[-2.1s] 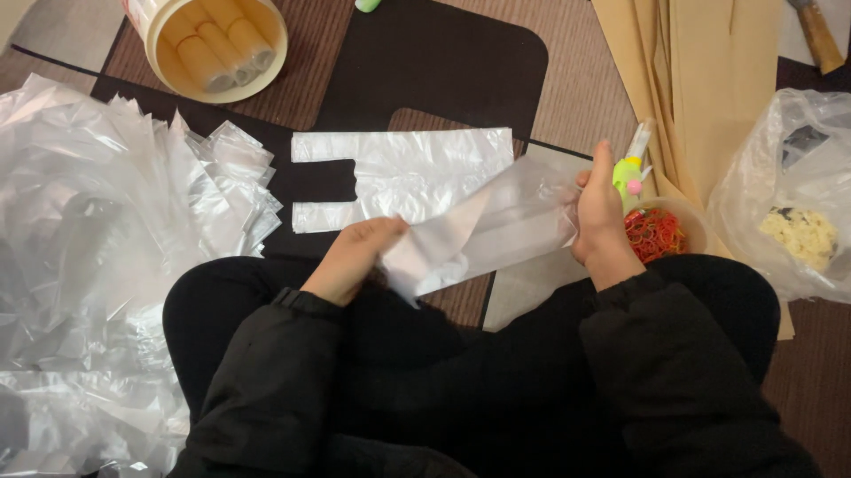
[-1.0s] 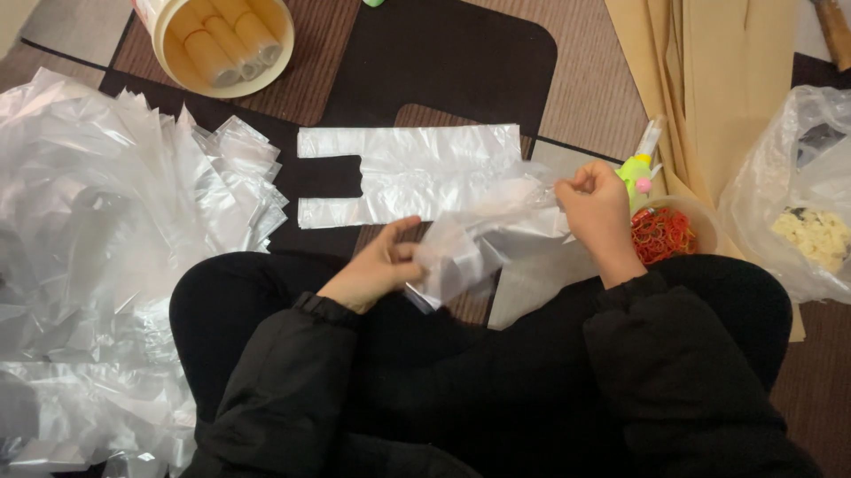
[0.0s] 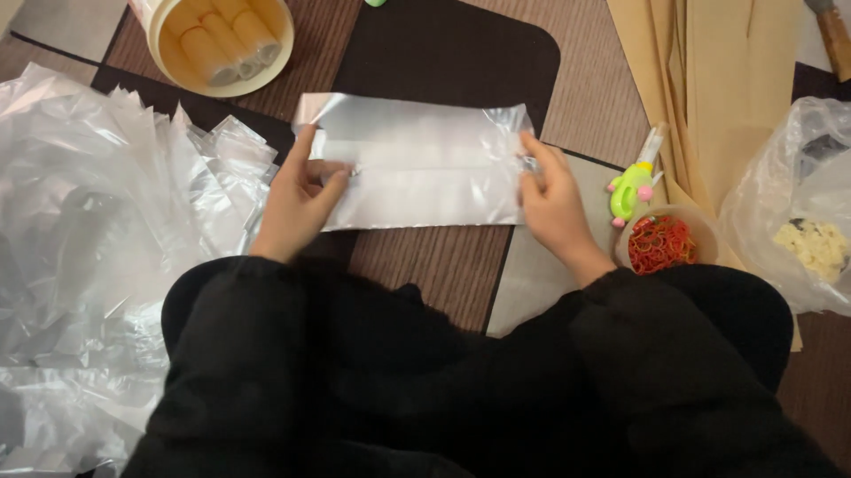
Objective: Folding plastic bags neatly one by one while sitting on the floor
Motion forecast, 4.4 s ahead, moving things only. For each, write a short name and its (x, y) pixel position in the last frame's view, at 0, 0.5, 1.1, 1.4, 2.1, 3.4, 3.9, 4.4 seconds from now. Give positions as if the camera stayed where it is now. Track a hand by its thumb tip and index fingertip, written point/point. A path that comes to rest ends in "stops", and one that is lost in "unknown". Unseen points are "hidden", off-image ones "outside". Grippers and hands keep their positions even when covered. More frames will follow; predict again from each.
translucent white plastic bag: (423, 165) (432, 180) (435, 181) (438, 182) (430, 183) (437, 182) stops
left hand: (340, 181)/(310, 121) (354, 209)/(340, 176) (371, 236)/(356, 193) (381, 214)/(365, 173) (384, 207)/(355, 167) (383, 216)/(364, 170) (509, 190)/(518, 156) (436, 177)/(423, 143)
right hand: (528, 179)/(525, 135) (521, 198)/(518, 145) (522, 197)/(522, 149) (518, 192)/(526, 155) (511, 196)/(518, 161) (523, 178)/(517, 159) (516, 184)/(513, 164) (520, 183)/(510, 158)

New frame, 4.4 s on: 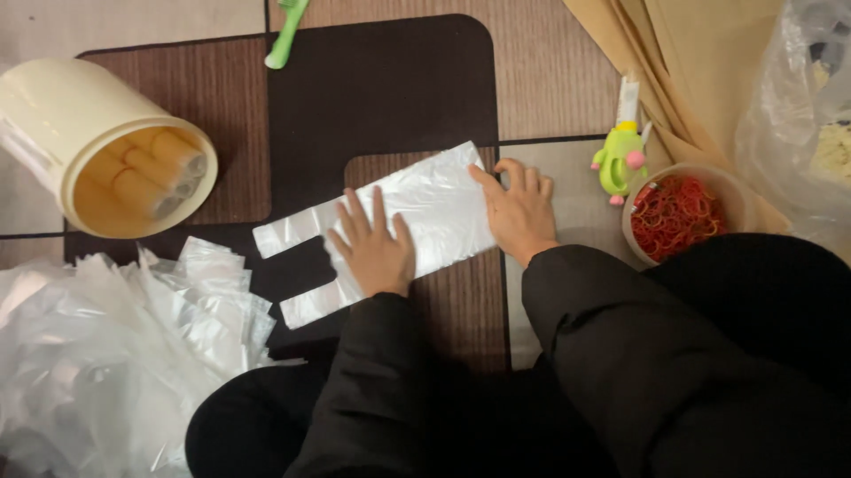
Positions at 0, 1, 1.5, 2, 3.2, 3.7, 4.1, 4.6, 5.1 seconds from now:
translucent white plastic bag: hidden hidden hidden hidden hidden hidden outside (367, 300) (398, 269)
left hand: (401, 218)/(377, 188) (331, 253)/(324, 241) (347, 258)/(339, 242) (346, 298)/(329, 262) (175, 367)/(166, 374) (142, 401)/(153, 413) outside/(53, 443) (245, 305)/(295, 304) (311, 265)/(335, 269)
right hand: (490, 190)/(470, 169) (497, 181)/(482, 160) (507, 174)/(502, 173) (490, 207)/(510, 181) unknown

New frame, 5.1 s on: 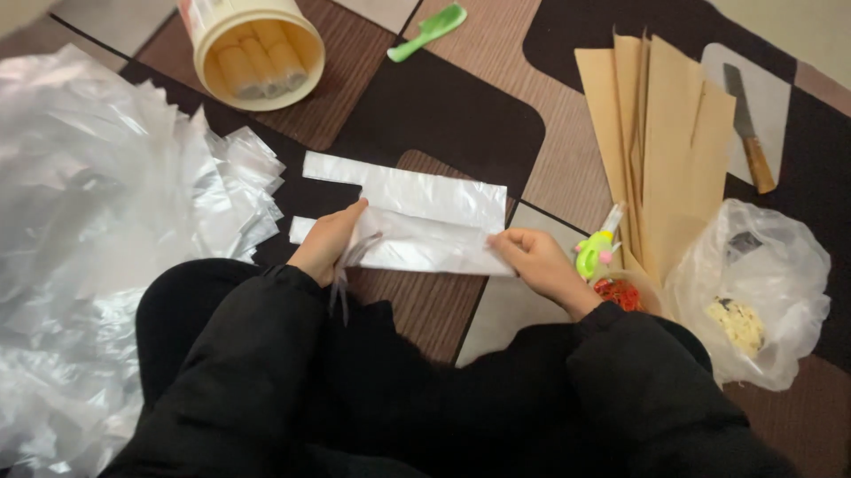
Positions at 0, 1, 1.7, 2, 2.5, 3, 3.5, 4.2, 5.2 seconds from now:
translucent white plastic bag: (425, 243) (434, 219) (427, 220) stops
left hand: (371, 198)/(369, 220) (374, 206)/(376, 200) (359, 238)/(353, 218) (356, 244)/(354, 228) (362, 242)/(357, 228) (365, 238)/(357, 226) (365, 238)/(355, 216) (366, 210)/(354, 187) (359, 249)/(336, 225)
right hand: (494, 237)/(489, 246) (506, 230)/(512, 198) (498, 248)/(499, 199) (495, 248)/(510, 201) (501, 245)/(506, 232) (495, 246)/(507, 227) (510, 216)/(515, 193) (498, 225)/(502, 203) (495, 224)/(498, 202)

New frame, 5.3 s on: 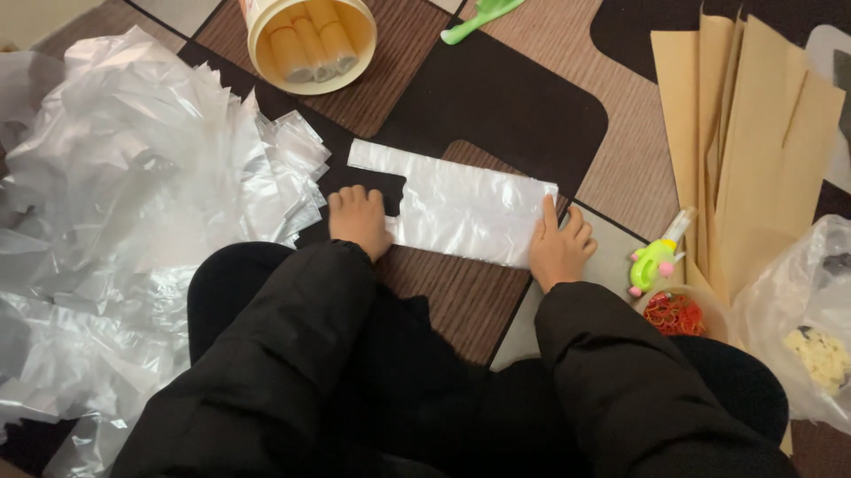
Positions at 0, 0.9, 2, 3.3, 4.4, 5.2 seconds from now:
translucent white plastic bag: hidden hidden hidden (406, 251) (428, 232) (472, 235)
left hand: (384, 230)/(370, 207) (389, 243)/(388, 217) (309, 202)/(299, 187) (400, 243)/(418, 247) (325, 178)/(346, 176) (409, 232)/(388, 168)
right hand: (541, 222)/(548, 198) (551, 218)/(556, 198) (597, 239)/(613, 220) (565, 271)/(565, 249) (518, 276)/(524, 271) (559, 247)/(575, 240)

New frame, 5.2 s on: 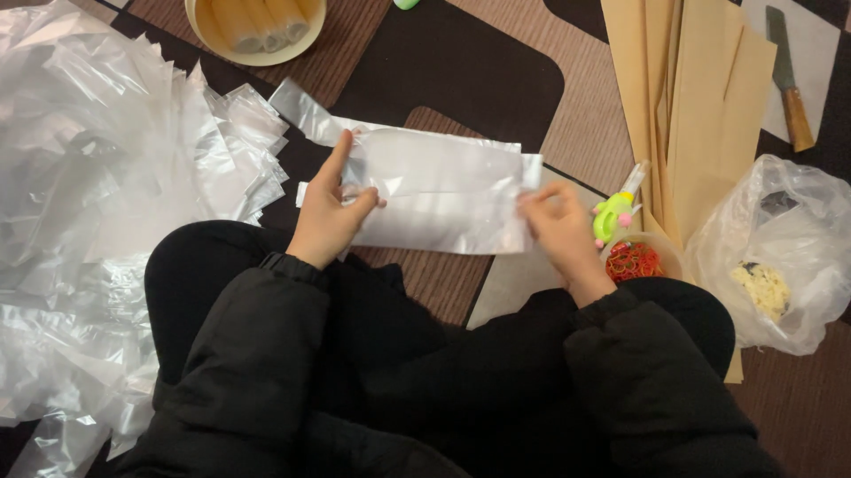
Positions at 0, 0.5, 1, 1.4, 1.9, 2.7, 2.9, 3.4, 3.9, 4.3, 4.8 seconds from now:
translucent white plastic bag: (436, 194) (435, 191) (431, 178) stops
left hand: (372, 194)/(345, 130) (379, 198)/(363, 128) (370, 193)/(359, 122) (357, 191)/(348, 134) (351, 198)/(357, 163) (349, 189)/(359, 163) (378, 185)/(392, 169) (406, 203)/(420, 180) (407, 204)/(419, 179) (469, 206)/(479, 183) (359, 185)/(345, 162)
right hand: (521, 200)/(536, 192) (520, 207)/(517, 178) (514, 212)/(511, 171) (516, 210)/(517, 168) (513, 216)/(515, 174) (515, 203)/(522, 172) (510, 190)/(508, 166) (459, 193)/(465, 154) (528, 183)/(541, 160) (495, 199)/(499, 166) (501, 198)/(508, 167)

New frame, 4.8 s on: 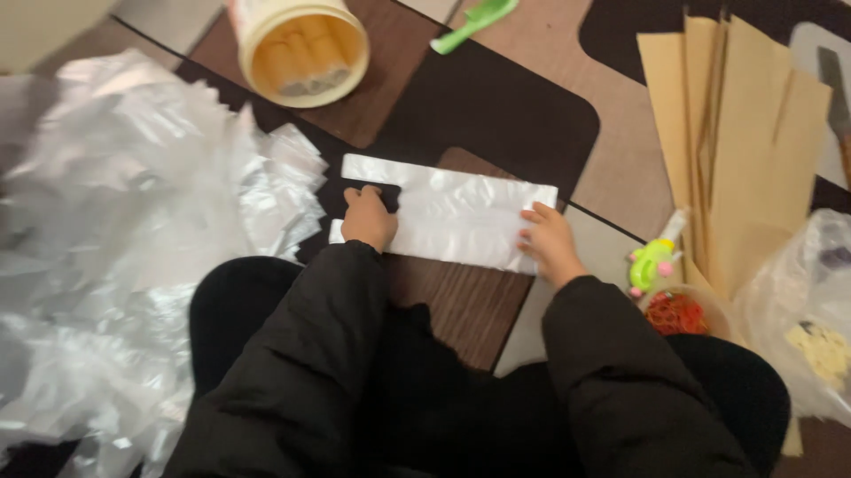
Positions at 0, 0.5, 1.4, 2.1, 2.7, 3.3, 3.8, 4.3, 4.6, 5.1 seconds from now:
translucent white plastic bag: hidden hidden (390, 226) (435, 292) (481, 219) (475, 231) (486, 253) (494, 241) (477, 222) (455, 210)
left hand: (389, 218)/(377, 196) (222, 213)/(210, 207) (361, 199)/(352, 207) (396, 243)/(390, 241) (333, 178)/(380, 179) (396, 214)/(357, 202) (426, 260)/(431, 233) (420, 282)/(448, 229) (385, 246)/(411, 176) (381, 221)/(375, 169)
right hand: (531, 235)/(538, 204) (627, 206)/(634, 182) (536, 255)/(530, 233) (500, 282)/(498, 244) (568, 210)/(566, 228) (560, 223)/(587, 236) (567, 234)/(561, 219) (580, 258)/(591, 198) (554, 263)/(569, 189) (519, 240)/(530, 175)

